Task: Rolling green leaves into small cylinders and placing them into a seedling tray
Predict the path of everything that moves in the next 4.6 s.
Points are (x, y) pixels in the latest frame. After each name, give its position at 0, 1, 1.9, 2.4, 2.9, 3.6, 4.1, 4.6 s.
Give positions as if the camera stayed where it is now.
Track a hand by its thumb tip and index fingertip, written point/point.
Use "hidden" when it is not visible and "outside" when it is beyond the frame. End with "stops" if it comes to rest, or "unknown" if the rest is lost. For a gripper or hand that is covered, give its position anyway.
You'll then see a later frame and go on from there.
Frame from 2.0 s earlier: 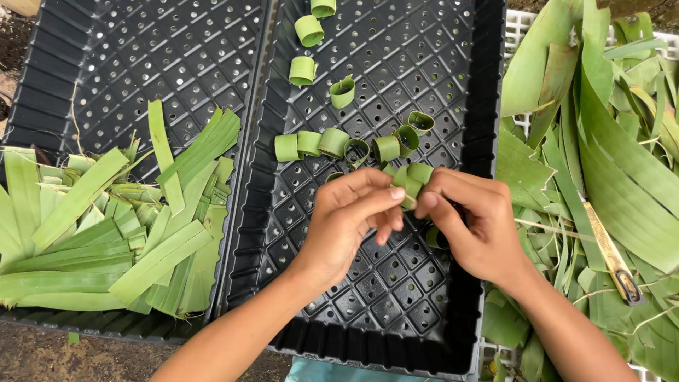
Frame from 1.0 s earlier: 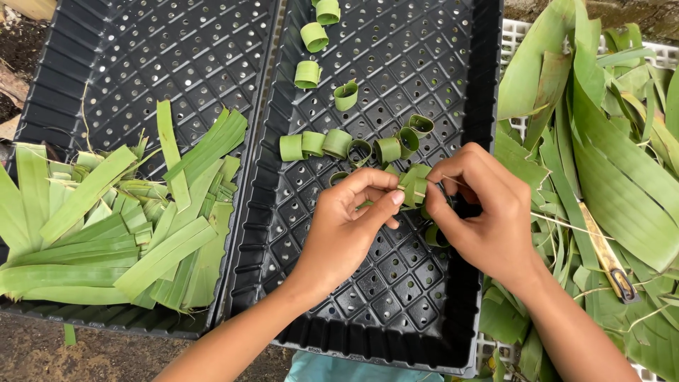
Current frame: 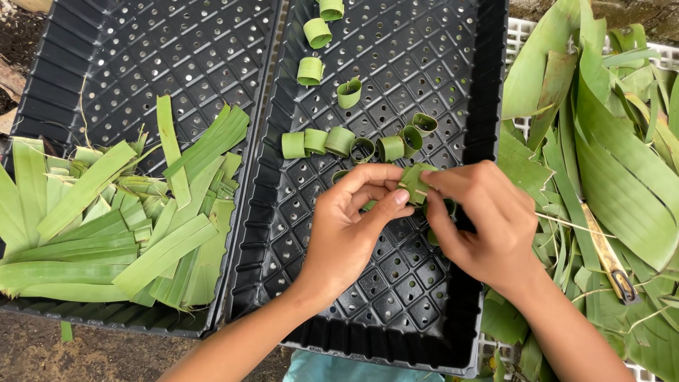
rolled green leaf ring: (415, 184) (411, 182) (410, 181) (406, 183) (406, 181) (404, 179) (407, 178) (318, 184)
long thin wooden stick: (537, 214) (541, 226) (540, 228) (542, 224) (538, 240) (531, 241) (542, 247) (569, 289)
left hand: (406, 196)/(406, 179) (403, 198)/(403, 193) (406, 198)/(403, 188) (404, 198)/(408, 187) (400, 197)/(399, 192) (402, 197)/(395, 189) (399, 192)/(399, 192) (304, 195)/(310, 192)
right hand: (433, 188)/(431, 180) (425, 193)/(429, 198) (427, 193)/(433, 199) (423, 191)/(423, 191) (418, 194)/(421, 198) (414, 194)/(416, 198) (418, 195)/(420, 195) (446, 184)/(427, 182)

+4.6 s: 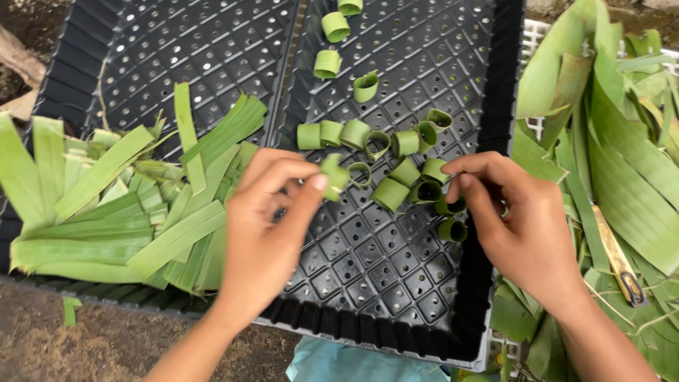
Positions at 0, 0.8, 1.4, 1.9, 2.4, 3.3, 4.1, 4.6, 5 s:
rolled green leaf ring: (332, 177) (223, 211) (301, 186) hidden hidden (307, 159) stops
long thin wooden stick: (587, 284) (329, 194) (399, 191) (327, 137) (325, 167) (407, 177) hidden hidden hidden
green leaf piece: hidden hidden hidden hidden hidden hidden (138, 139) (169, 129) (216, 133)
flat green leaf strip: hidden hidden hidden hidden hidden hidden hidden (162, 245) (143, 215)
left hand: (325, 184)/(330, 182) (169, 213)/(169, 209) (259, 202)/(261, 208) (174, 201)/(171, 178) (106, 213)/(92, 183) (77, 190)/(81, 190) (117, 182)/(113, 159) (98, 172)/(119, 152) (79, 180)/(87, 148)
right hand: (464, 179)/(445, 176) (219, 203)/(218, 199) (286, 147)/(282, 146) (240, 165)/(239, 163) (249, 181)/(238, 170) (387, 199)/(404, 171) (145, 147)/(140, 146) (175, 117)/(161, 108) (219, 109)/(206, 101)

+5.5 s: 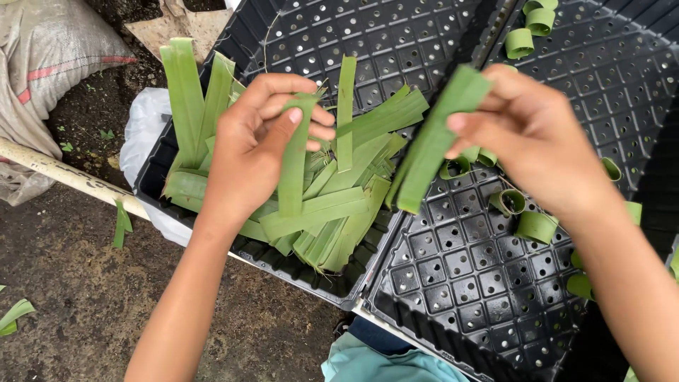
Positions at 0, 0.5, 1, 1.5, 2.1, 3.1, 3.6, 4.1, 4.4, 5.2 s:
green leaf piece: (437, 138) (402, 174) (561, 238) (605, 288) (630, 289) (626, 284) (606, 279) (614, 286) (613, 282) (603, 272)
flat green leaf strip: (294, 157) (401, 151) stops
left hand: (300, 109)/(317, 91) (400, 195)/(422, 212) (613, 324)/(629, 334) (578, 284)/(574, 281) (619, 265)/(615, 270) (616, 295)/(615, 263) (581, 277)/(597, 264) (593, 289)/(609, 261) (589, 281)/(596, 259) (589, 263)/(605, 252)
right hand: (453, 125)/(445, 114) (455, 104)/(397, 164) (579, 211)/(581, 243) (637, 260)/(655, 265) (655, 301)/(671, 262) (677, 300)/(662, 260) (663, 286)/(657, 257) (634, 284)/(643, 261) (639, 282)/(650, 265) (593, 311)/(621, 268)

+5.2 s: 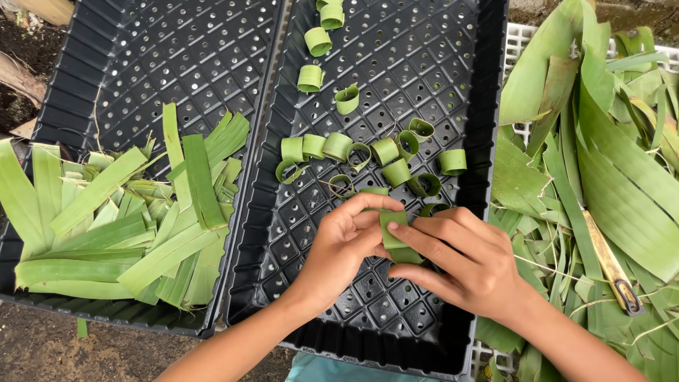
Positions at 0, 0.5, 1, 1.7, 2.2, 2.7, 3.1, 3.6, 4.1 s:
long thin wooden stick: (539, 265) (539, 265) (539, 265) (539, 265) (539, 265) (539, 265) (539, 265) (542, 274) (468, 237)
green leaf piece: (397, 233) (393, 230) (398, 231) (409, 223) (411, 224) (415, 222) (405, 219) (382, 209) (363, 193)
left hand: (391, 228)/(405, 212) (379, 228)/(403, 212) (390, 235)/(408, 221) (402, 232)/(401, 231) (403, 235)/(400, 241) (405, 240)/(407, 236) (401, 235)/(403, 229) (384, 218)/(382, 215) (368, 208)/(367, 189)
right hand: (390, 273)/(397, 227) (407, 264)/(401, 254) (409, 257)/(407, 248) (410, 252)/(409, 243) (410, 246)/(417, 238) (427, 231)/(437, 202) (431, 223)/(438, 200) (409, 219)/(417, 218) (411, 232)/(407, 224)

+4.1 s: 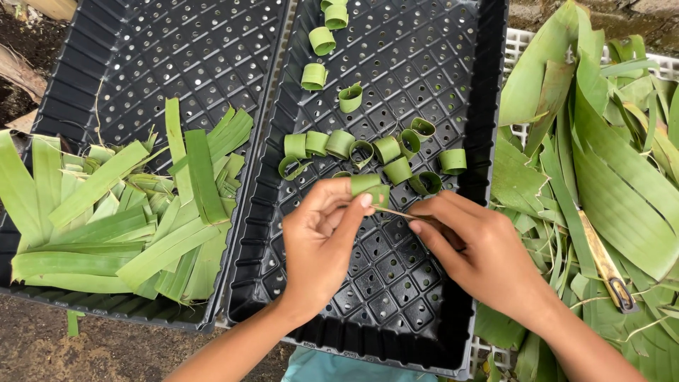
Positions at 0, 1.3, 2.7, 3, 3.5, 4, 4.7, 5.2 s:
long thin wooden stick: (467, 233) (470, 245) (522, 205) (522, 202) (524, 206) (524, 189) (527, 206) (527, 207)
green leaf piece: (366, 188) (381, 199) (417, 142) (418, 146) (420, 150) (413, 150) (416, 156) (424, 151)
left hand: (371, 203)/(371, 184) (380, 209)/(380, 202) (411, 149)/(413, 143) (413, 152)/(413, 148) (409, 153)/(417, 144) (401, 146)/(413, 145) (403, 148)/(418, 151) (418, 162)/(426, 161)
right hand: (413, 227)/(408, 220) (404, 215)/(401, 219) (431, 159)/(429, 168) (431, 163)/(430, 175) (431, 164)/(431, 177) (435, 153)/(426, 168) (431, 160)/(426, 172) (439, 161)/(437, 175)

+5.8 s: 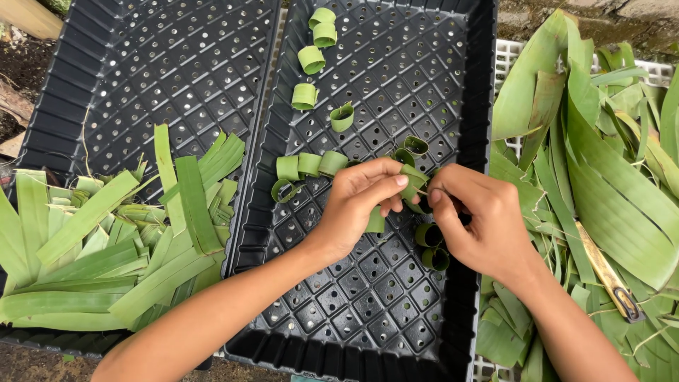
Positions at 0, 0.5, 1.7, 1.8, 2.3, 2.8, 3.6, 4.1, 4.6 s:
long thin wooden stick: (525, 233) (536, 218) (552, 236) (552, 239) (552, 246) (561, 252) (455, 201) stops
green leaf piece: (412, 181) (411, 175) (410, 188) (412, 190) (410, 193) (409, 196) (347, 206) (299, 214) (299, 214)
dark green leaf strip: hidden hidden hidden hidden (77, 267) (77, 267) (77, 267) (119, 254) (116, 228)
left hand: (405, 180)/(417, 180) (402, 176)/(412, 171) (412, 192)/(413, 179) (412, 195)/(416, 186) (410, 199)/(417, 184) (414, 201)/(420, 188) (165, 233)/(172, 217) (118, 265)/(93, 256) (100, 239)/(91, 240)
right hand: (436, 187)/(432, 206) (435, 190)/(435, 202) (433, 203)/(440, 205) (430, 205)/(437, 206) (423, 207)/(430, 201) (424, 205)/(436, 206) (262, 233)/(268, 198) (120, 267)/(103, 249) (134, 228)/(125, 231)

